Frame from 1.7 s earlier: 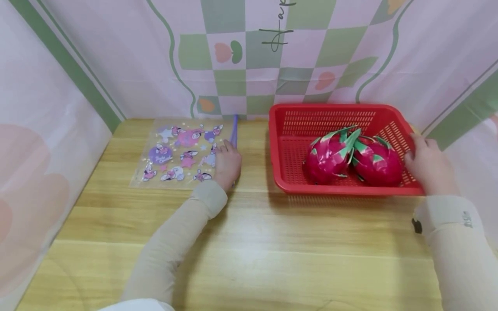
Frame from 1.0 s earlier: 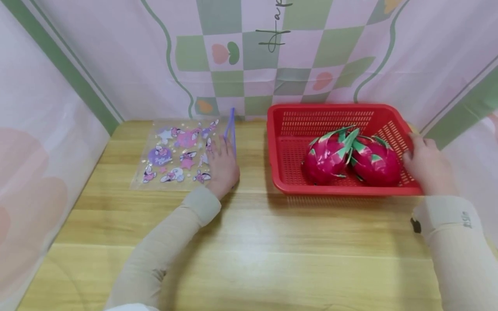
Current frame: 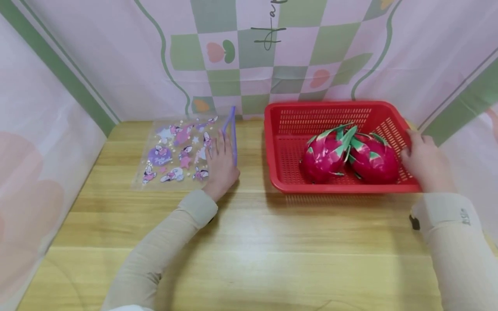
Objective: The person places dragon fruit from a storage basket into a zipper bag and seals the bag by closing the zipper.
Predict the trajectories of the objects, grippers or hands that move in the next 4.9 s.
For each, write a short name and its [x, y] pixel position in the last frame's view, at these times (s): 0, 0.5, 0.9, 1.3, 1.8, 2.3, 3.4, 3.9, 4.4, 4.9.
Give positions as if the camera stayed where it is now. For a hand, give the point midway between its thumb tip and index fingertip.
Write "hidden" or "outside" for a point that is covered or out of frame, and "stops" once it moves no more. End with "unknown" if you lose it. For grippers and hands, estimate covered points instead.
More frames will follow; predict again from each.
right hand: [416, 136] [416, 137] [417, 137] [417, 137] [417, 137] [417, 137] [410, 132] [380, 136] [349, 153] [334, 161]

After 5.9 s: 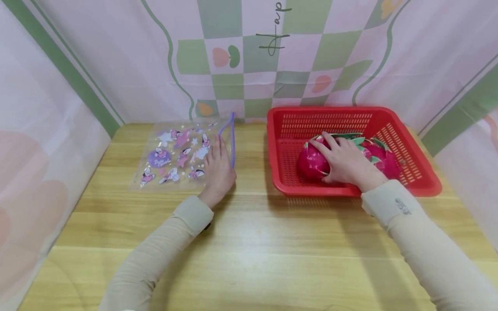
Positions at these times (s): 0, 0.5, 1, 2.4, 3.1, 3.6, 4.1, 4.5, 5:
pink dragon fruit: [323, 158] [320, 157] [320, 156] [315, 151] [321, 142] [319, 138] [305, 132] [288, 132] [276, 135]
right hand: [327, 161] [325, 160] [329, 157] [323, 152] [330, 144] [329, 140] [318, 134] [300, 134] [284, 135]

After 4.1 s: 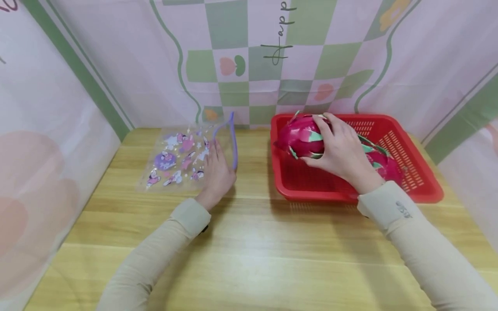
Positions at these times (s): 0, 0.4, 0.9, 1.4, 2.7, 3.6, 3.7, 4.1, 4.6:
pink dragon fruit: [307, 137] [291, 137] [278, 140] [270, 141] [246, 147] [242, 154] [242, 154] [240, 160] [239, 163]
left hand: [233, 155] [236, 157] [238, 156] [236, 153] [240, 152] [240, 156] [240, 158] [240, 163] [240, 165]
right hand: [320, 139] [302, 139] [287, 140] [278, 141] [252, 146] [248, 154] [248, 156] [247, 161] [246, 163]

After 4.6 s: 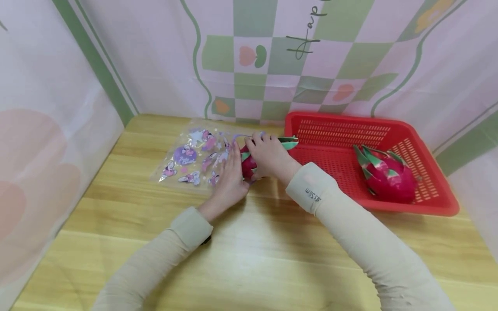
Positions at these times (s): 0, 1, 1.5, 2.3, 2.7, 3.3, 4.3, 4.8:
clear cartoon-print zipper bag: [207, 156] [206, 156] [206, 155] [208, 144] [208, 142] [214, 142] stops
pink dragon fruit: [251, 160] [248, 164] [247, 163] [240, 141] [233, 138] [232, 139] [235, 146] [231, 141]
left hand: [252, 162] [247, 162] [247, 160] [242, 142] [239, 140] [242, 140] [244, 141] [240, 142]
right hand: [259, 160] [272, 160] [266, 161] [258, 140] [251, 140] [250, 137] [245, 152] [245, 145]

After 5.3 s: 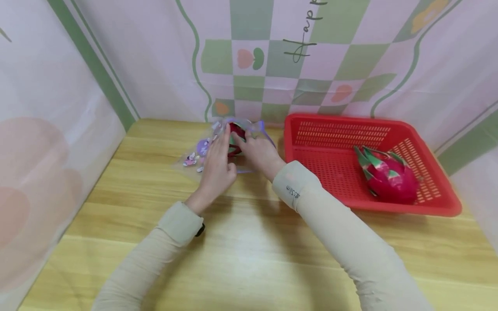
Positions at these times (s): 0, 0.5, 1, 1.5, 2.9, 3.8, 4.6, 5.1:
pink dragon fruit: [391, 178] [391, 178] [391, 178] [391, 178] [389, 175] [387, 173] [379, 170] [373, 168]
left hand: [239, 145] [248, 145] stops
right hand: [250, 141] [256, 144] [253, 148] [270, 160] [390, 162] [394, 171] [395, 171] [384, 169]

